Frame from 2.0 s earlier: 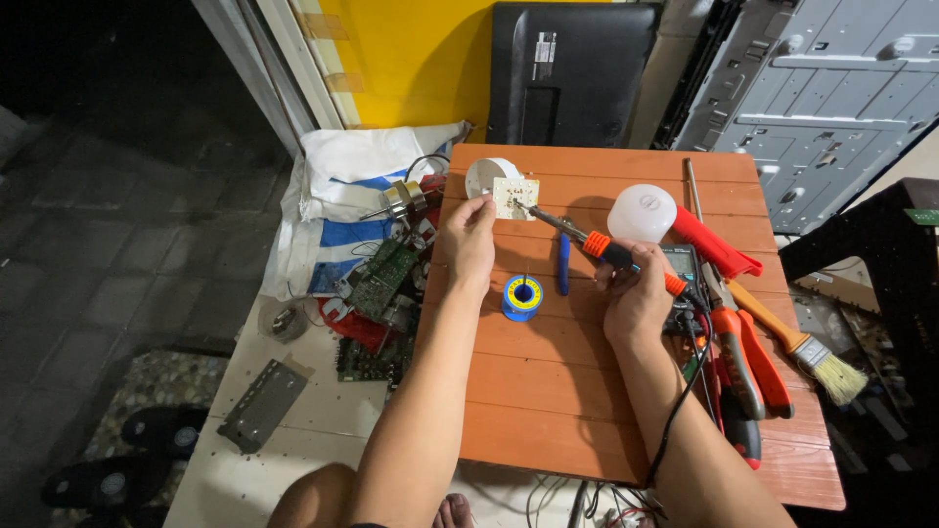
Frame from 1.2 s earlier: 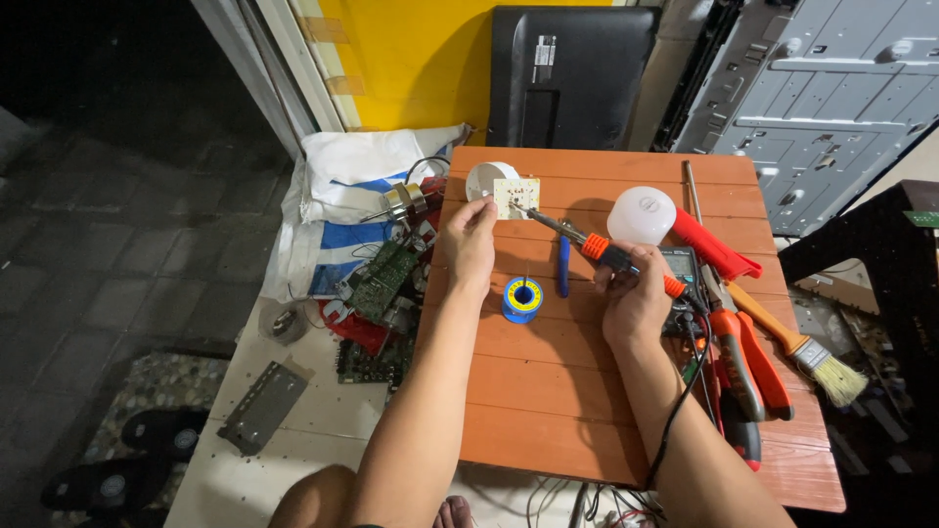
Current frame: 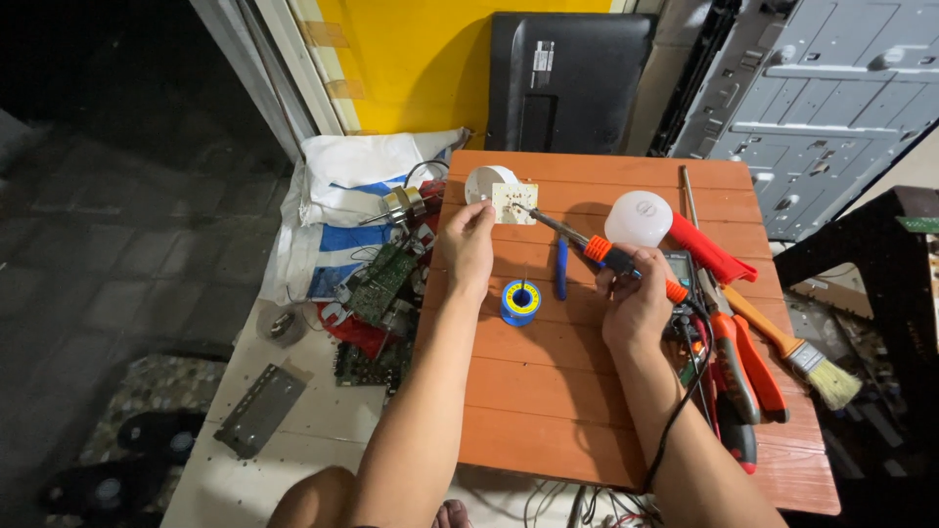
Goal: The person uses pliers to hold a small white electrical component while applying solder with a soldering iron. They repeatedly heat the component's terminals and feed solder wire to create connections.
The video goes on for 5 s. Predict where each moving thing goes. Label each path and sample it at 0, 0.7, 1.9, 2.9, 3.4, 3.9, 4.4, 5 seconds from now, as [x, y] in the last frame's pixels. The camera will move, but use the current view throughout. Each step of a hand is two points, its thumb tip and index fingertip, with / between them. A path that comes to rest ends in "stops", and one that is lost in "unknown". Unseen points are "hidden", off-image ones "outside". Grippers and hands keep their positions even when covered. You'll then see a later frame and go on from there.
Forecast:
orange and black soldering iron: [602, 251] [675, 223] [640, 229] [608, 247] stops
left hand: [493, 208]/[490, 203] [493, 213]/[493, 206] [510, 212]/[511, 208] [498, 210]/[500, 207] stops
right hand: [642, 255]/[621, 244] [716, 238]/[695, 229] [672, 237]/[663, 230] [641, 246]/[623, 237] stops

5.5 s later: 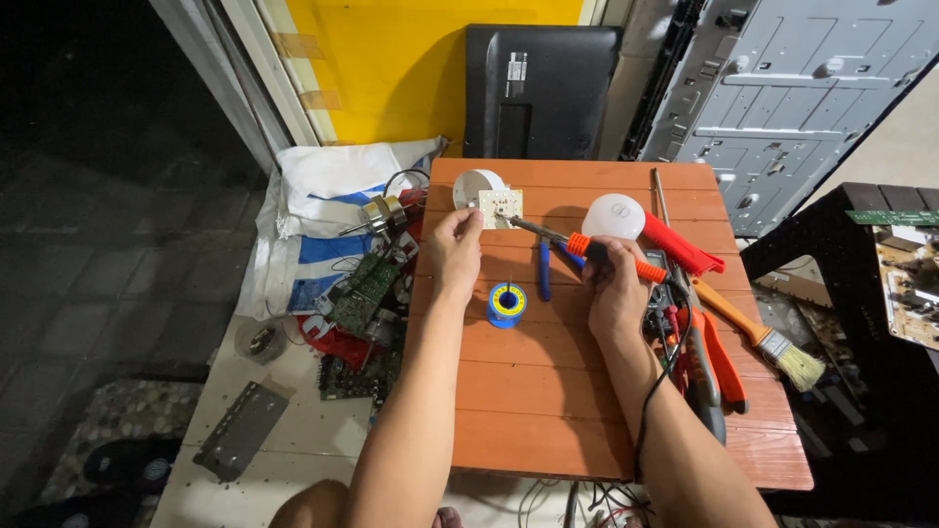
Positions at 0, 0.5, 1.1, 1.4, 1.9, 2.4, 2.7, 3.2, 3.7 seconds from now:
small white circuit board: [500, 208] [502, 209] [504, 208] [503, 209] [506, 211] [506, 211] [513, 227] [520, 283] [520, 283]
orange and black soldering iron: [584, 246] [584, 251] [586, 248] [586, 247] [585, 250] [613, 232] [617, 228] [546, 252] [433, 355]
left hand: [478, 217]/[481, 213] [479, 214]/[480, 210] [479, 214]/[480, 210] [481, 214]/[481, 210] [485, 217]/[486, 212] [481, 216]/[483, 214] [492, 226]/[488, 223] [557, 328]/[553, 336] [470, 413]/[466, 387]
right hand: [613, 245]/[597, 237] [614, 246]/[596, 242] [615, 246]/[599, 240] [614, 246]/[599, 239] [615, 248]/[598, 242] [641, 239]/[630, 225] [627, 239]/[627, 221] [537, 292]/[550, 259] [468, 413]/[456, 360]

